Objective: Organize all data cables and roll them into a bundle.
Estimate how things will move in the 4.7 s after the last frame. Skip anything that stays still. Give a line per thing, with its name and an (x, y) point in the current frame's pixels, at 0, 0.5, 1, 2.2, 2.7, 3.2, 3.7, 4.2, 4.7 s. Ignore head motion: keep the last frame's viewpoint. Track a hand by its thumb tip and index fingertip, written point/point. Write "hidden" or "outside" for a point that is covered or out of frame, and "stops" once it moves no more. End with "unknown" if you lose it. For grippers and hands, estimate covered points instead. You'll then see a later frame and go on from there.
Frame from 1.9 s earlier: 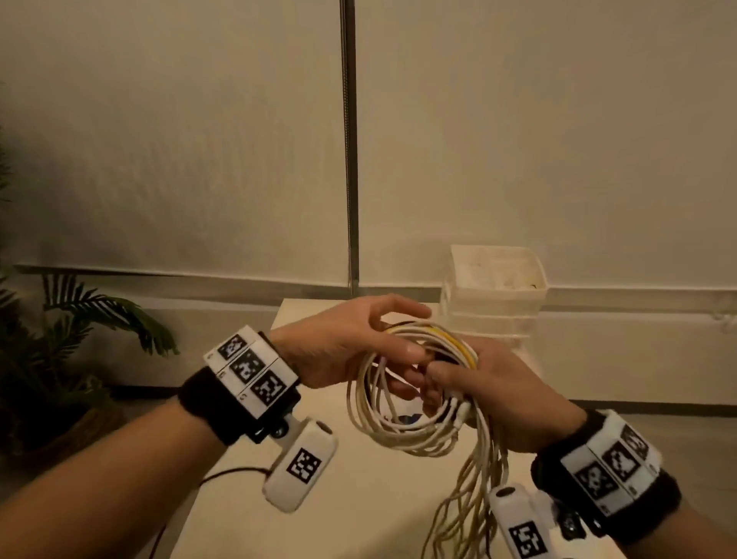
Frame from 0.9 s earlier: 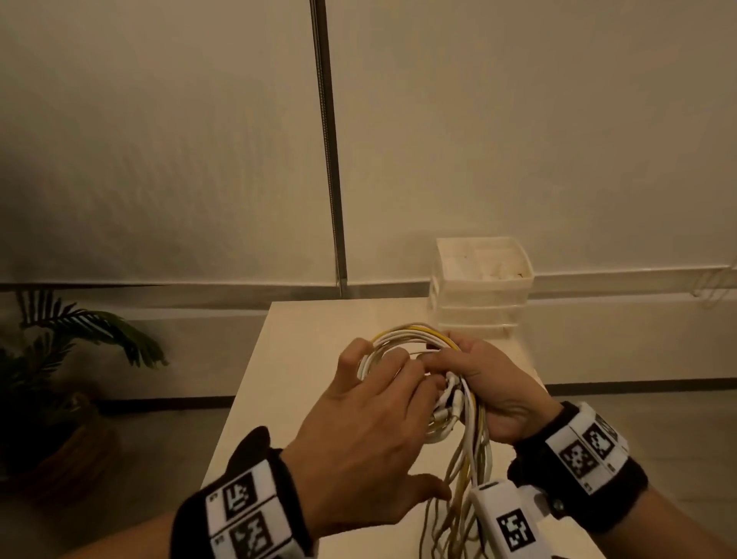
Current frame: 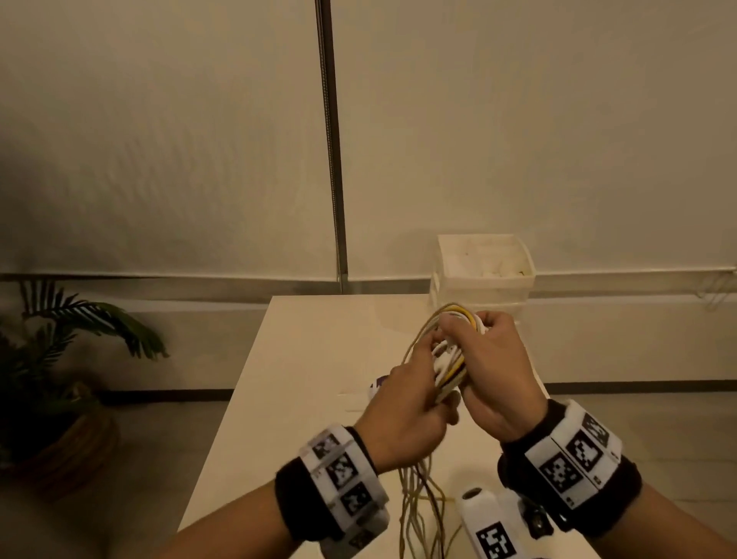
bundle of white, yellow and black data cables: (443, 355) (410, 374) (424, 310) (435, 323) (447, 291) (439, 309) (428, 356) (437, 326) (426, 326)
left hand: (451, 400)/(449, 332) (405, 368)/(429, 352) (411, 320)/(414, 307) (435, 315)/(420, 279) (456, 367)/(409, 233) (425, 294)/(418, 251) (438, 335)/(432, 280) (434, 365)/(414, 298) (415, 311)/(414, 291)
right hand: (439, 317)/(457, 309) (402, 371)/(391, 307) (440, 296)/(435, 287) (434, 293)/(418, 246) (473, 262)/(463, 238) (455, 295)/(456, 273) (427, 324)/(405, 314) (465, 291)/(438, 277) (447, 325)/(436, 295)

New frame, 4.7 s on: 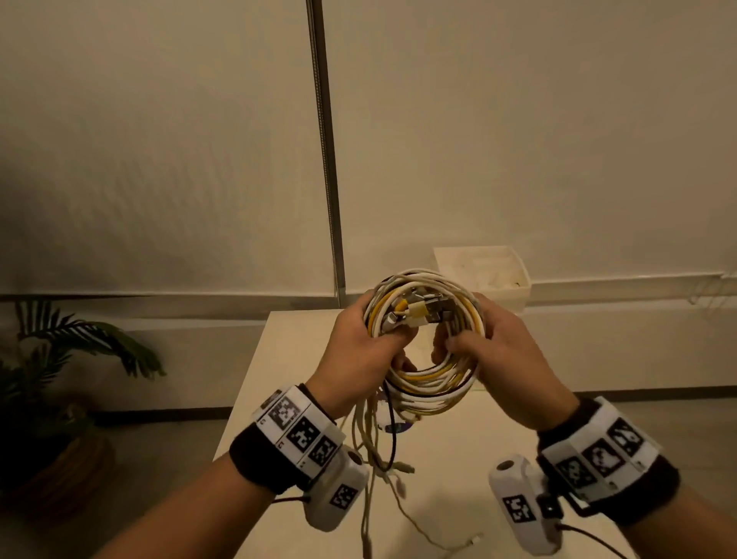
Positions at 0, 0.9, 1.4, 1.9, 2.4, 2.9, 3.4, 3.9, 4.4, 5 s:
bundle of white, yellow and black data cables: (424, 341) (435, 362) (434, 337) (435, 317) (443, 297) (454, 280) (455, 297) (450, 302) (441, 311) (452, 317)
left hand: (413, 326)/(411, 307) (432, 359)/(411, 308) (420, 322)/(416, 306) (403, 338)/(401, 326) (391, 346)/(401, 365) (407, 362)/(415, 390) (331, 333)/(325, 266) (431, 299)/(436, 294) (423, 278)/(422, 280) (442, 305)/(427, 281)
right hand: (445, 340)/(433, 310) (437, 329)/(428, 318) (446, 307)/(439, 297) (458, 290)/(451, 280) (468, 271)/(463, 259) (481, 259)/(476, 247) (479, 267)/(475, 256) (470, 278)/(465, 264) (445, 298)/(451, 282) (469, 295)/(462, 288)

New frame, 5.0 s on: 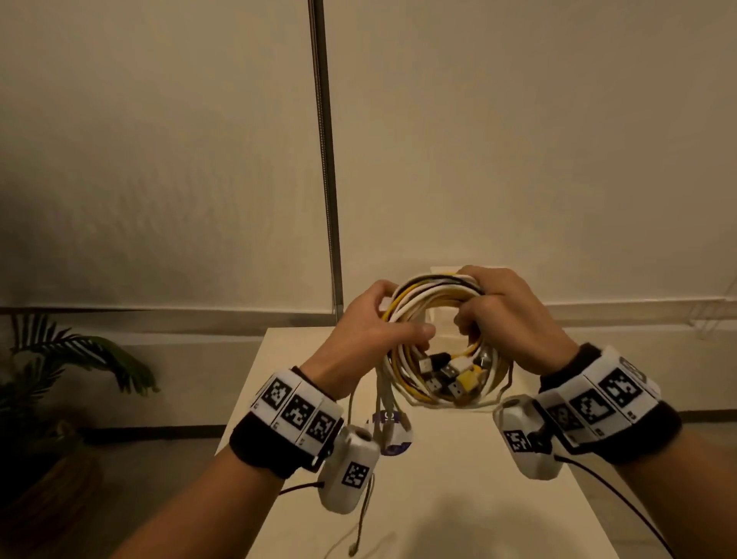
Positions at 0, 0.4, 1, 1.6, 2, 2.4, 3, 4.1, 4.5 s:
bundle of white, yellow and black data cables: (444, 341) (439, 339) (446, 347) (459, 344) (448, 347) (443, 353) (441, 357) (426, 326) (434, 358)
left hand: (434, 330)/(420, 304) (417, 312)/(425, 313) (432, 303)/(431, 312) (454, 355)/(436, 307) (451, 357)/(416, 262) (444, 355)/(433, 280) (449, 358)/(435, 280) (422, 301)/(417, 280) (439, 336)/(440, 300)
right hand: (462, 320)/(454, 312) (467, 325)/(463, 317) (452, 331)/(453, 295) (464, 302)/(452, 299) (462, 318)/(444, 308) (455, 328)/(442, 315) (416, 334)/(420, 314) (444, 334)/(432, 294) (434, 364)/(413, 303)

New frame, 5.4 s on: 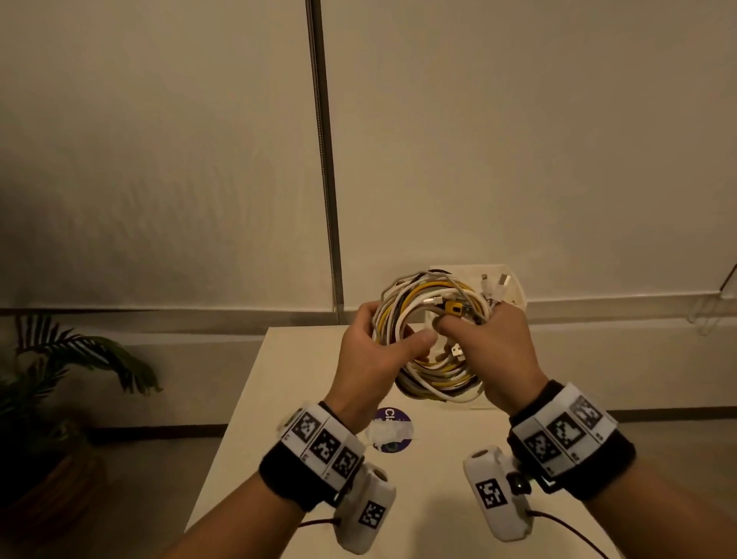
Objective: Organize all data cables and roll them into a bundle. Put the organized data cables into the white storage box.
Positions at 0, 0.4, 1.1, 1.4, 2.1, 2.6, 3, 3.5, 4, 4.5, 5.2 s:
bundle of white, yellow and black data cables: (434, 334) (433, 327) (413, 346) (410, 357) (432, 331) (426, 343) (426, 361) (428, 378) (423, 384) (444, 432) (508, 402)
left hand: (437, 336)/(404, 307) (417, 296)/(412, 285) (429, 311)/(422, 298) (449, 331)/(441, 299) (416, 320)/(388, 299) (411, 317)/(395, 284) (419, 330)/(413, 301) (402, 353)/(411, 355) (415, 373)/(389, 348) (414, 394)/(426, 396) (497, 393)/(500, 399)
right hand: (439, 326)/(441, 318) (433, 320)/(437, 299) (450, 351)/(423, 305) (423, 361)/(418, 325) (439, 340)/(438, 324) (431, 367)/(429, 359) (428, 337)/(440, 298) (448, 343)/(447, 328) (450, 359)/(452, 344) (475, 423)/(461, 406) (533, 394)/(521, 386)

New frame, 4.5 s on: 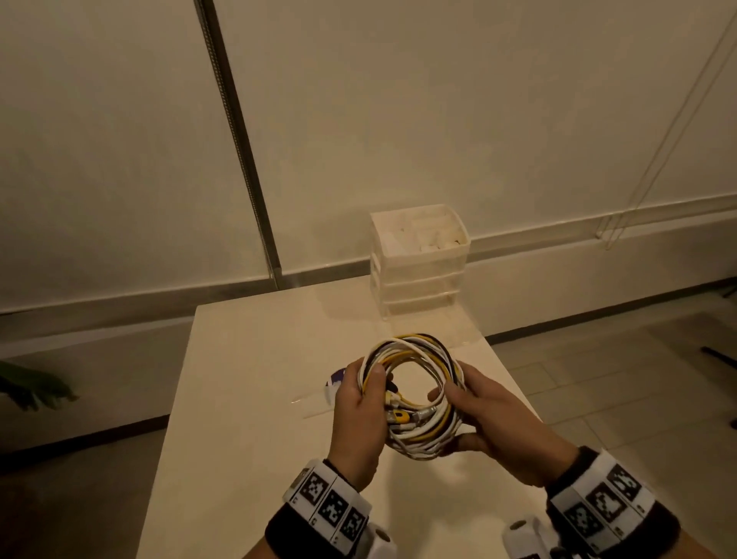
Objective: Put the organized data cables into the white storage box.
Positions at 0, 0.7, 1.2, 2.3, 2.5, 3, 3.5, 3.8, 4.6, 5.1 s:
bundle of white, yellow and black data cables: (412, 394) (463, 342) (440, 316) (426, 323) (426, 323) (426, 323) (426, 323) (426, 323) (425, 316) (428, 312)
clear plastic storage box drawer: (435, 334) (435, 334) (435, 334) (435, 334) (435, 334) (435, 334) (429, 330) (429, 327) (430, 320) (429, 318)
left hand: (376, 362)/(389, 361) (454, 337)/(457, 342) (432, 311)/(432, 312) (391, 308)/(388, 301) (391, 304)/(373, 299) (395, 314)/(388, 296) (392, 314)/(388, 300) (388, 309)/(384, 304) (392, 307)/(387, 294) (388, 333)/(380, 298)
right hand: (446, 382)/(428, 366) (486, 331)/(474, 325) (458, 310)/(456, 312) (468, 298)/(463, 294) (464, 301)/(466, 289) (463, 303)/(459, 289) (462, 299)/(457, 290) (459, 297)/(460, 291) (432, 324)/(417, 311) (484, 318)/(469, 287)

